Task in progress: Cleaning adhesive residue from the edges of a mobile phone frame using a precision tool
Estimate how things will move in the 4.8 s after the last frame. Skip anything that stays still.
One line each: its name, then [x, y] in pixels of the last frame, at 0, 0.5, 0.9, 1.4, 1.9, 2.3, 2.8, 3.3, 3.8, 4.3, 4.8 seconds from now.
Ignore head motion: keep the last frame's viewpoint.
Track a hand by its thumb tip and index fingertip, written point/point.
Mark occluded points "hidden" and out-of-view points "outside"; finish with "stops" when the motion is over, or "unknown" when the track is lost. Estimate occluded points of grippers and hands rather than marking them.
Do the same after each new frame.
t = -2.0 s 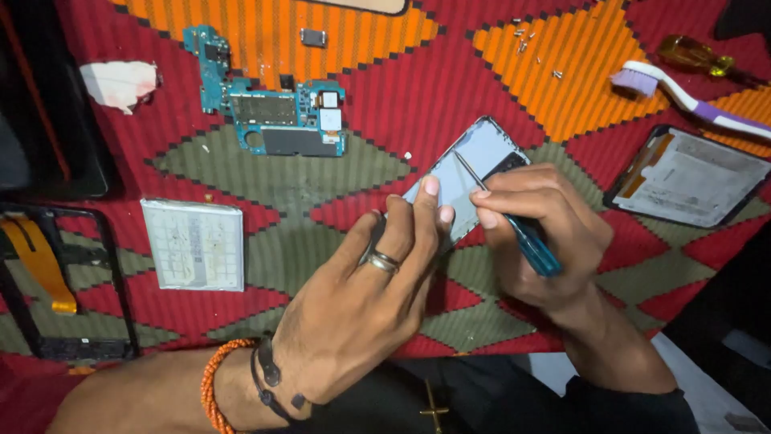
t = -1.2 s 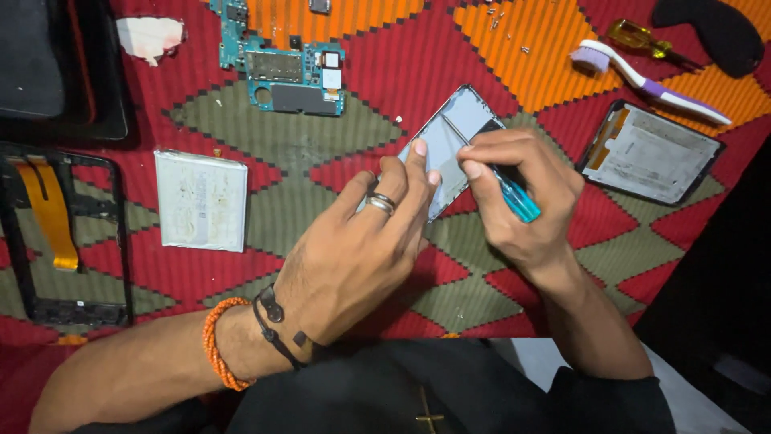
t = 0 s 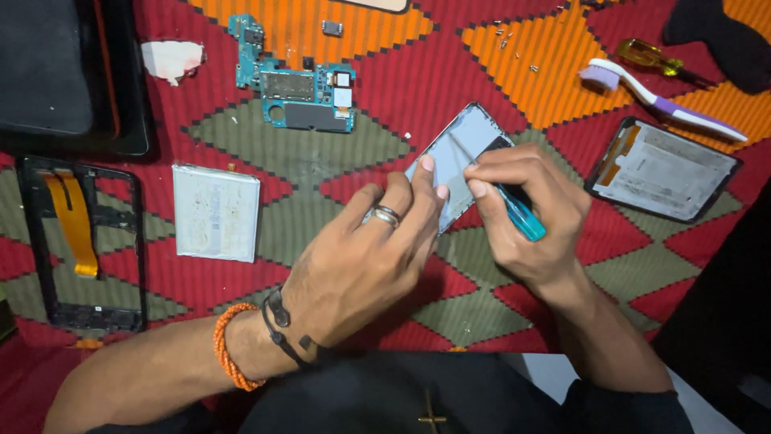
blue-handled precision screwdriver: [499, 189] [537, 195] [614, 220] [518, 170] [486, 182] [468, 187] [470, 185] [470, 189] [484, 188] [514, 222] [519, 213]
light blue phone back cover: [438, 174] [446, 166] [450, 167] [441, 155] [444, 157] [445, 156] [444, 156] [444, 156] [444, 156] [442, 154] [444, 163]
left hand: [439, 228]/[440, 181] [438, 219]/[446, 171] [420, 208]/[440, 170] [416, 191]/[422, 159] [408, 206]/[426, 169] [399, 209]/[416, 167] [397, 211]/[416, 168] [396, 210]/[415, 166] [404, 203]/[415, 170] [411, 178]/[410, 168] [475, 252]/[480, 238]
right hand: [474, 178]/[474, 173] [515, 174]/[517, 163] [575, 191]/[592, 189] [497, 156]/[514, 152] [459, 167]/[476, 165] [441, 177]/[456, 174] [443, 174]/[458, 171] [445, 175]/[460, 177] [455, 177]/[473, 176] [479, 207]/[492, 210] [489, 196]/[505, 198]

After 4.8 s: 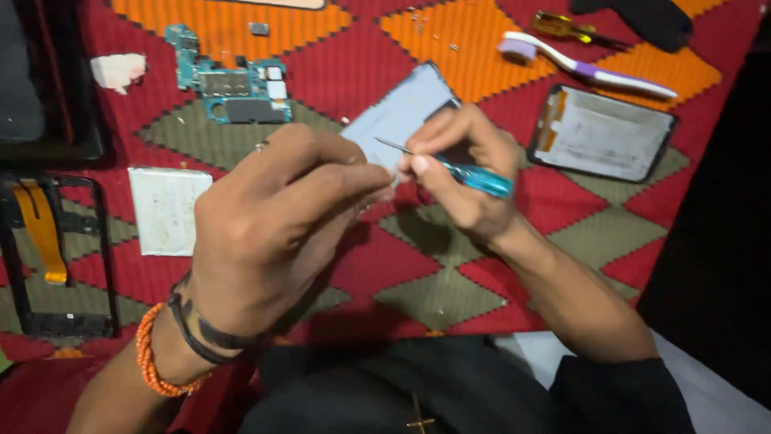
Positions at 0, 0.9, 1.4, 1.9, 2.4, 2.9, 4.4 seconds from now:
blue-handled precision screwdriver: [446, 166] [447, 164] [444, 152] [442, 141] [444, 237] [488, 159] [466, 91]
light blue phone back cover: [395, 130] [395, 130] [380, 136] [384, 158] [373, 194] [371, 167] [363, 152]
left hand: [385, 190]/[384, 173] outside [344, 205]/[357, 185] [361, 213]/[355, 171] [353, 170]/[346, 140] [374, 178]/[359, 103] [365, 140]/[365, 91]
right hand: [416, 154]/[431, 155] [417, 144]/[424, 141] [417, 133]/[430, 133] [409, 128]/[406, 114] [407, 230]/[413, 220] [455, 137]/[472, 131] [429, 73]/[446, 87]

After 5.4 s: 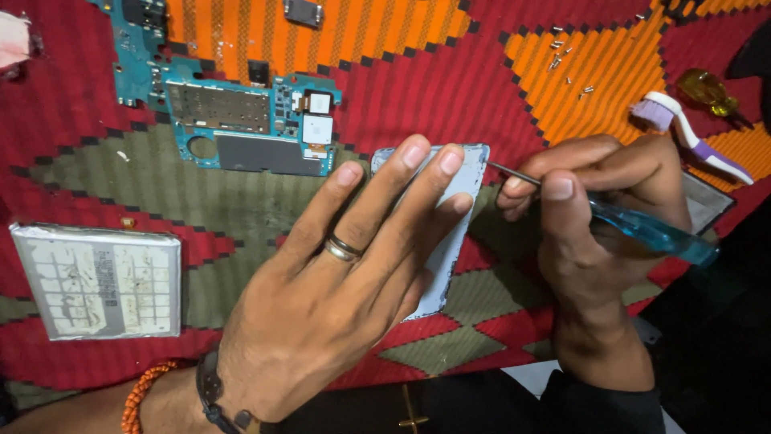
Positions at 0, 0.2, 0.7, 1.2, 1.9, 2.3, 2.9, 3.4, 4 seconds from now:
blue-handled precision screwdriver: [604, 211] [609, 212] [604, 209] [605, 207] [605, 204] [603, 213] [601, 217] [597, 221] [597, 228]
left hand: [458, 237]/[468, 173] [454, 243]/[469, 174] [452, 256]/[467, 189] [447, 262]/[472, 191] stops
right hand: [548, 159]/[532, 175] [553, 164]/[537, 175] [557, 163]/[574, 177] [557, 162]/[575, 174] [557, 157]/[573, 165] [552, 171]/[568, 185] [547, 181]/[569, 191] [546, 186]/[568, 193] [538, 192]/[557, 202]

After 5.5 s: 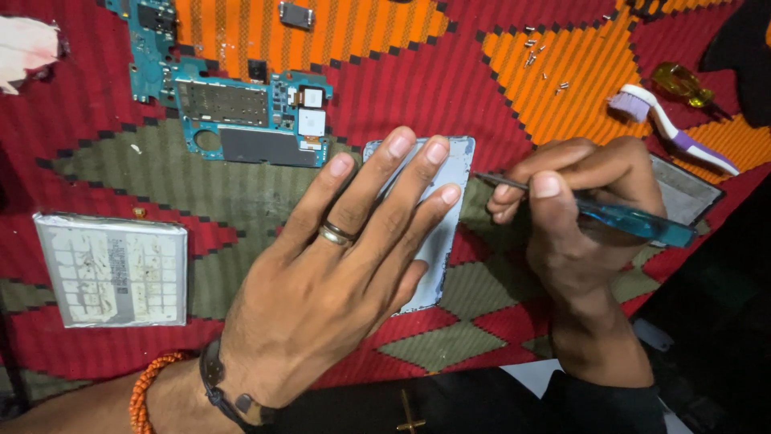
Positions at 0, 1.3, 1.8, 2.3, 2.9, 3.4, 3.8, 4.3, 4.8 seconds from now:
blue-handled precision screwdriver: [585, 206] [578, 202] [579, 203] [575, 213] [568, 228] [567, 246] [522, 264] [532, 264] [535, 261]
right hand: [533, 167]/[509, 184] [531, 161]/[532, 176] [522, 163]/[508, 183] [526, 178]/[519, 185] [520, 189]/[498, 208] [529, 224]/[547, 225] [496, 236]/[519, 277] [502, 241]/[522, 245] [503, 238]/[531, 250]

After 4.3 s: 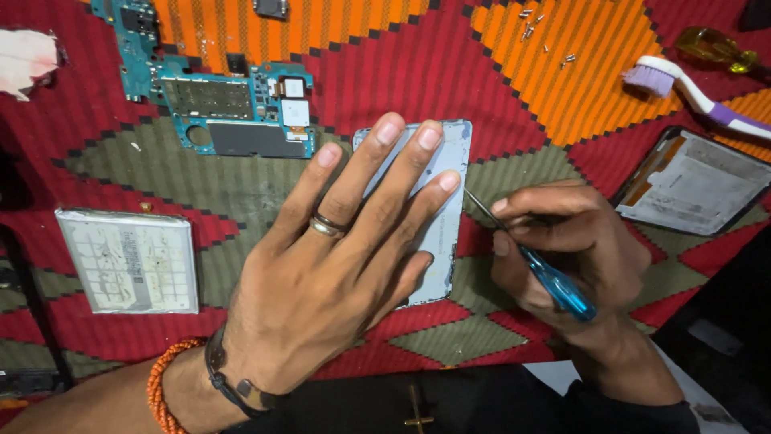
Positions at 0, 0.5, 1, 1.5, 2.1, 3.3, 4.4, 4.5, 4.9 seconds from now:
blue-handled precision screwdriver: [530, 256] [535, 253] [540, 253] [539, 244] [540, 246] [540, 239] [543, 227] [544, 239] [551, 242]
right hand: [497, 232]/[521, 236] [500, 229]/[531, 241] [499, 223]/[527, 230] [501, 222]/[531, 223] [502, 227]/[532, 228] [499, 219]/[530, 221] [500, 211]/[532, 211] [506, 216]/[529, 221] [505, 218]/[535, 222]

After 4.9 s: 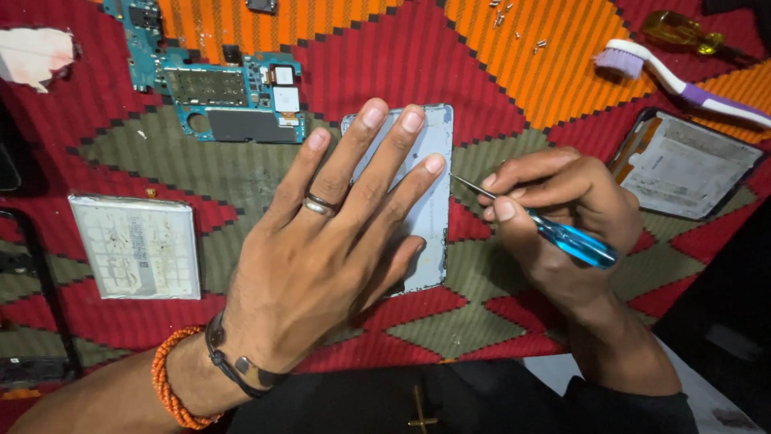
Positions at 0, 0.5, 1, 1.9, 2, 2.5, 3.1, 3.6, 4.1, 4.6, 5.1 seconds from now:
blue-handled precision screwdriver: [532, 218] [530, 213] [537, 220] [541, 247] [530, 271] [574, 238] [591, 236] [650, 300] [570, 199] [567, 182] [552, 195]
light blue phone back cover: [402, 200] [402, 203] [401, 204] [398, 213] [401, 217] [401, 217] [401, 217] [405, 205] [403, 157] [399, 127] [402, 122]
left hand: [427, 228]/[437, 151] [425, 233]/[439, 152] [424, 236]/[440, 151] [442, 242]/[416, 185] [443, 249]/[429, 213] [395, 287]/[358, 286] [531, 410]/[468, 414] [409, 276]/[421, 193] [389, 263]/[419, 173] [410, 209]/[426, 149] [407, 196]/[422, 146]
right hand: [489, 198]/[517, 200] [493, 186]/[518, 192] [502, 197]/[522, 200] [507, 227]/[528, 225] [488, 251]/[517, 252] [551, 211]/[568, 211] [573, 217]/[590, 207] outside/[663, 269] [539, 193]/[561, 182] [530, 173]/[554, 158] [509, 172]/[508, 171]

